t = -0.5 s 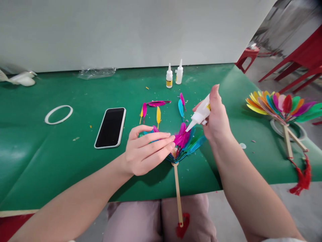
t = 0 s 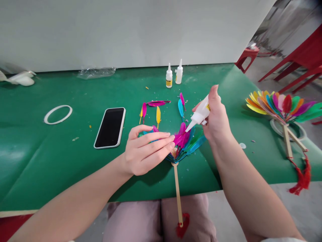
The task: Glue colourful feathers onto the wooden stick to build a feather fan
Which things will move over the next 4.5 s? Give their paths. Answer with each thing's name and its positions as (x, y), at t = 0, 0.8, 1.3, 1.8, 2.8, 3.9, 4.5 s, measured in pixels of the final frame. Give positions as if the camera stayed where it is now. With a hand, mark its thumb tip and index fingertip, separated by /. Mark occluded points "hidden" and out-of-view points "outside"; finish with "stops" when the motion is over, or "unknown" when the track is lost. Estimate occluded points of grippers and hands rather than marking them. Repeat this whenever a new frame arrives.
large white glue bottle with yellow label: (202, 112) (202, 112) (205, 114) (207, 113) stops
magenta feather: (177, 140) (177, 139) (177, 139) (176, 137) (176, 136) (173, 135) (173, 135)
left hand: (168, 147)/(173, 148) (168, 146)/(173, 148) (168, 145)/(173, 147) (168, 145)/(174, 146) (167, 144)/(173, 147) (161, 141)/(170, 142) (160, 141)/(170, 142)
right hand: (218, 88)/(196, 110) (215, 88)/(196, 110) (217, 90)/(197, 107) (212, 92)/(203, 113) (215, 88)/(200, 109) (206, 95)/(200, 109) (213, 96)/(201, 110)

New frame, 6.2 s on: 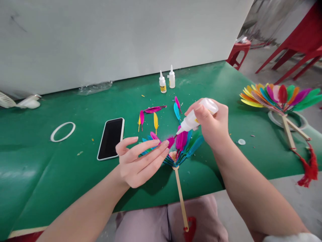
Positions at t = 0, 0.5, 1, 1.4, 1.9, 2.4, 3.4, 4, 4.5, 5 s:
large white glue bottle with yellow label: (195, 116) (196, 111) (198, 95) (198, 105) (196, 107) stops
magenta feather: (170, 142) (170, 142) (165, 139) (172, 136) (174, 137) (175, 140) stops
left hand: (161, 151)/(167, 155) (160, 149)/(167, 153) (167, 138)/(169, 133) (175, 136)/(180, 129) (176, 137)/(184, 112) (179, 139)/(186, 114) (179, 140)/(186, 115) stops
right hand: (195, 102)/(198, 120) (195, 95)/(195, 109) (196, 99)/(200, 91) (191, 111)/(204, 90) (192, 115)/(215, 89) (177, 168)/(174, 158) (176, 168)/(172, 156) stops

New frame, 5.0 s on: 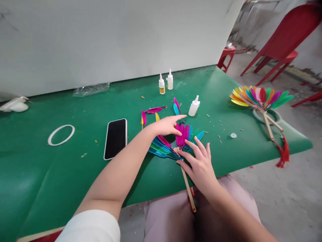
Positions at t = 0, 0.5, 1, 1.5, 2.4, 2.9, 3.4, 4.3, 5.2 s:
magenta feather: (153, 111) (153, 111) (153, 111) (155, 110) (162, 95) (160, 105) (160, 89) (161, 104) (168, 135)
slim magenta feather: (158, 108) (158, 108) (158, 108) (160, 109) (169, 97) (166, 111) (162, 114) stops
left hand: (183, 135)/(187, 116) (182, 134)/(187, 115) (184, 135)/(188, 116) (153, 112)/(150, 111) (153, 96)/(155, 97) (154, 101)/(157, 102) (157, 103)/(152, 86) (165, 99)/(166, 101) (172, 131)/(174, 127)
right hand: (180, 160)/(177, 150) (180, 162)/(176, 158) (180, 161)/(174, 152) (181, 162)/(174, 152) (181, 162)/(176, 157) (167, 105)/(163, 107) (161, 95)/(161, 97) (164, 111)/(164, 114) (185, 155)/(182, 152)

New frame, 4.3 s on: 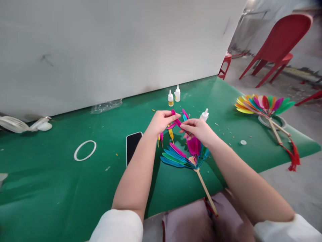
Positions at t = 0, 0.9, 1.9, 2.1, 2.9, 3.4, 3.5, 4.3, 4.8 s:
magenta feather: (176, 119) (183, 145) (179, 147) (178, 147) (179, 147) (178, 145) (178, 146) (187, 142) (175, 179)
left hand: (180, 115)/(180, 115) (186, 141)/(187, 137) (176, 133)/(177, 129) (178, 139)/(178, 131) (180, 144)/(181, 136) (179, 136)/(180, 137) (181, 141)/(181, 138) (191, 141)/(188, 122) (176, 165)/(183, 158)
right hand: (180, 125)/(180, 127) (201, 163)/(198, 160) (195, 168)/(191, 161) (196, 168)/(190, 160) (194, 168)/(190, 160) (195, 167)/(191, 161) (195, 166)/(191, 161) (195, 154)/(192, 156) (204, 121)/(211, 112)

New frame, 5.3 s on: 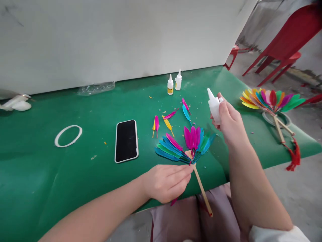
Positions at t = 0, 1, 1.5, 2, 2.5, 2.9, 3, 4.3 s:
large white glue bottle with yellow label: (215, 109) (203, 141) (203, 143) (204, 146) (203, 145) (208, 141) (206, 142) (204, 142)
magenta feather: (174, 200) (177, 200) (176, 198) (176, 198) (174, 196) (174, 195) (173, 195) (173, 192)
left hand: (185, 184)/(191, 180) (185, 181)/(190, 183) (186, 178)/(189, 180) (187, 176)/(189, 179) (186, 175)/(188, 178) (184, 174)/(187, 177) (183, 175)/(187, 177) (181, 173)/(190, 175)
right hand: (221, 103)/(216, 96) (209, 135)/(199, 137) unknown

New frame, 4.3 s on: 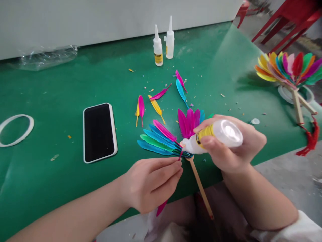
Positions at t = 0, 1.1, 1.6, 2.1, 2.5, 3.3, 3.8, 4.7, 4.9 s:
large white glue bottle with yellow label: (211, 136) (229, 104) stops
magenta feather: (162, 208) (172, 125) (171, 127) (172, 127) (172, 128) (169, 131) stops
left hand: (173, 178)/(186, 178) (173, 121)/(171, 99) (174, 126)/(172, 101) (174, 127)/(174, 103) (176, 128)/(174, 104) (169, 123)/(166, 98) (169, 123)/(167, 100) (166, 122)/(160, 102) (168, 121)/(165, 106)
right hand: (194, 140)/(201, 144) (215, 112)/(228, 96) (197, 148)/(193, 143) (197, 150)/(186, 146) (197, 151)/(185, 149) (197, 151)/(186, 151) (204, 152)/(190, 148) (198, 157)/(186, 152) (200, 157)/(187, 153)

